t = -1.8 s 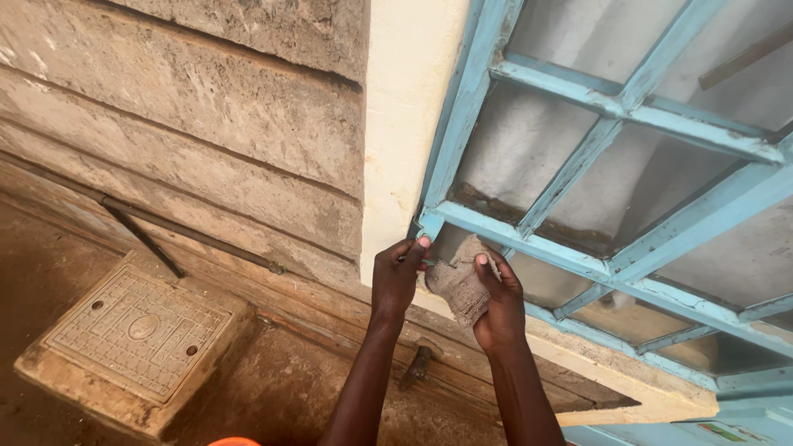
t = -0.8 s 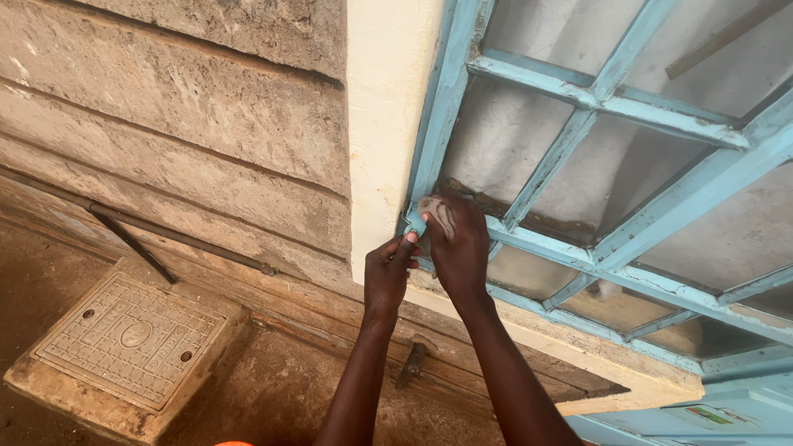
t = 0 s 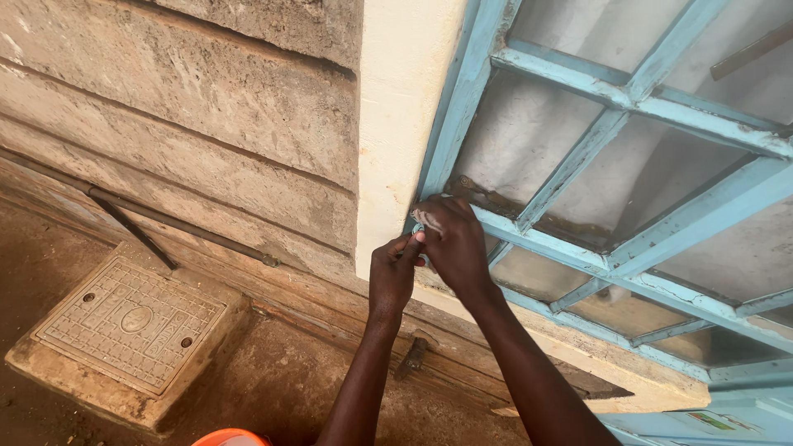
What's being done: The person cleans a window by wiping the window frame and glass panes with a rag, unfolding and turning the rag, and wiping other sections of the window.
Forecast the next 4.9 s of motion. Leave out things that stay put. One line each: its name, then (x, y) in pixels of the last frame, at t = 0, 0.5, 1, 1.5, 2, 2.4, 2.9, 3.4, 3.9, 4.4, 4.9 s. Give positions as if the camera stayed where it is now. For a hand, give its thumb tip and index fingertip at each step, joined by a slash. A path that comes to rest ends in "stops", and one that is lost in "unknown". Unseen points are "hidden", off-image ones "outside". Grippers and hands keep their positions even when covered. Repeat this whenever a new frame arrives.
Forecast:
grey-brown cleaning rag: (428, 219) (425, 220) (441, 222) (430, 235) (443, 244) (442, 235) (424, 273) (395, 270) (414, 229) (410, 272) (414, 265)
left hand: (424, 235)/(429, 240) (421, 233)/(426, 236) (419, 232)/(425, 239) (419, 234)/(427, 240) (419, 236)/(425, 240) (403, 249)/(414, 259) (417, 268)/(417, 261) (399, 263)/(393, 252) (412, 241)/(417, 217) (403, 241)/(410, 240) (406, 236)/(409, 235)
right hand: (429, 218)/(420, 207) (430, 216)/(417, 204) (444, 226)/(427, 207) (429, 234)/(418, 221) (443, 235)/(432, 224) (441, 236)/(427, 221) (414, 278)/(420, 251) (414, 307)/(425, 259) (478, 294)/(467, 279) (476, 304)/(465, 295) (497, 310)/(485, 302)

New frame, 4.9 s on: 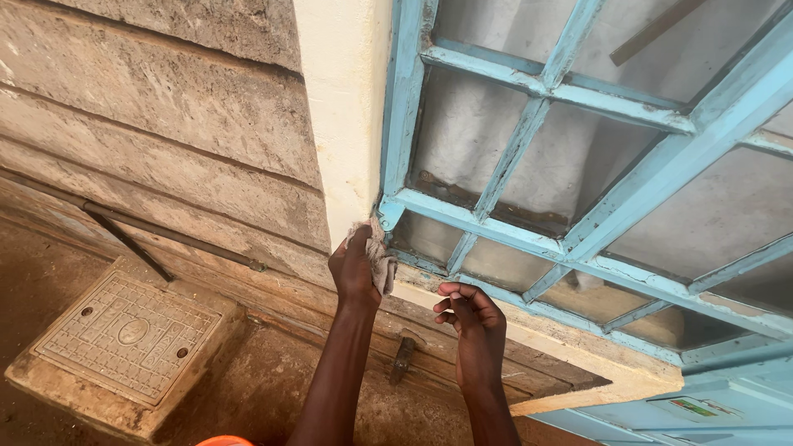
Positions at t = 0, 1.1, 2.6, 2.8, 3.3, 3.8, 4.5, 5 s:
grey-brown cleaning rag: (378, 258) (376, 259) (461, 276) (468, 283) (489, 305) (506, 323) (494, 325) (493, 338)
left hand: (369, 230)/(374, 230) (373, 232)/(372, 223) (463, 254)/(467, 257) (471, 261)/(480, 263) (480, 260)/(495, 270) (489, 280)/(492, 289) (479, 303)/(487, 298) (498, 338)/(494, 310)
right hand: (455, 296)/(444, 289) (429, 291)/(417, 288) (488, 286)/(490, 278) (477, 284)/(478, 269) (510, 302)/(495, 286) (531, 318)/(520, 303) (503, 336)/(519, 318) (515, 341)/(503, 337)

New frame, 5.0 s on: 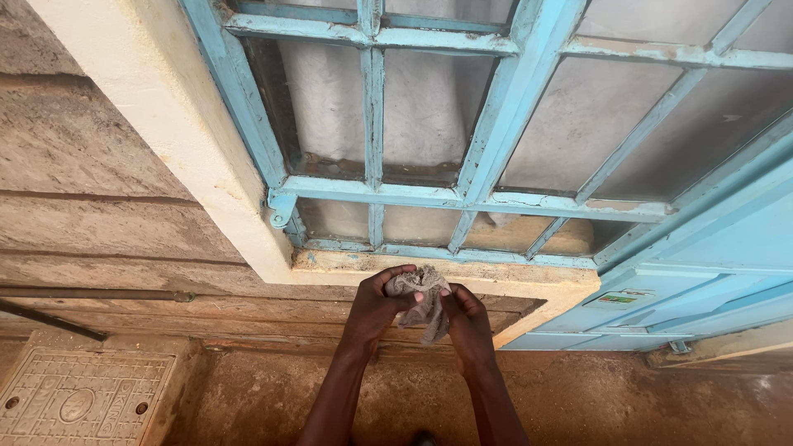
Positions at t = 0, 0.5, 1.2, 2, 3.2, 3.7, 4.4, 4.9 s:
grey-brown cleaning rag: (421, 297) (418, 313) (421, 306) (437, 301) (439, 308) (440, 305) (470, 302) (619, 236)
left hand: (421, 297)/(416, 270) (382, 264)/(382, 287) (366, 264)/(372, 285) (438, 304)/(434, 294) (417, 270)/(418, 280) (430, 309)/(415, 283) (453, 276)/(449, 249) (506, 231)/(507, 225)
right hand: (443, 294)/(432, 293) (442, 311)/(440, 308) (491, 297)/(488, 299) (443, 300)/(437, 294) (476, 281)/(473, 273) (459, 313)/(460, 295) (526, 296)/(499, 267) (624, 228)/(630, 224)

